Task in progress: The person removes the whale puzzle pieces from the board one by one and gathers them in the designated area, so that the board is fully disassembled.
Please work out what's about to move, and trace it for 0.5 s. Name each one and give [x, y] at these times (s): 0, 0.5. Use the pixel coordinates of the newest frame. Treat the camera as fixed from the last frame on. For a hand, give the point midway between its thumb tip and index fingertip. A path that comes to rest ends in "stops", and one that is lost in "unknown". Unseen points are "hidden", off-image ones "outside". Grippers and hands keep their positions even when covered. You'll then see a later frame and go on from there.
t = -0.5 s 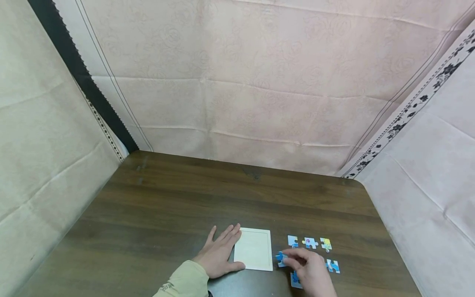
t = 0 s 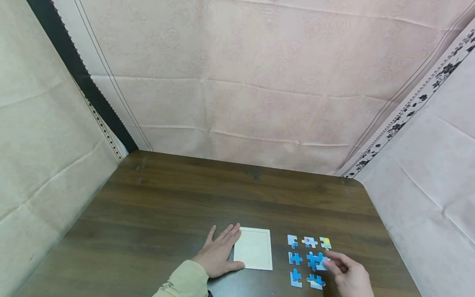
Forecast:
blue jigsaw puzzle piece: [321, 261] [335, 276]
right hand: [322, 258] [336, 275]

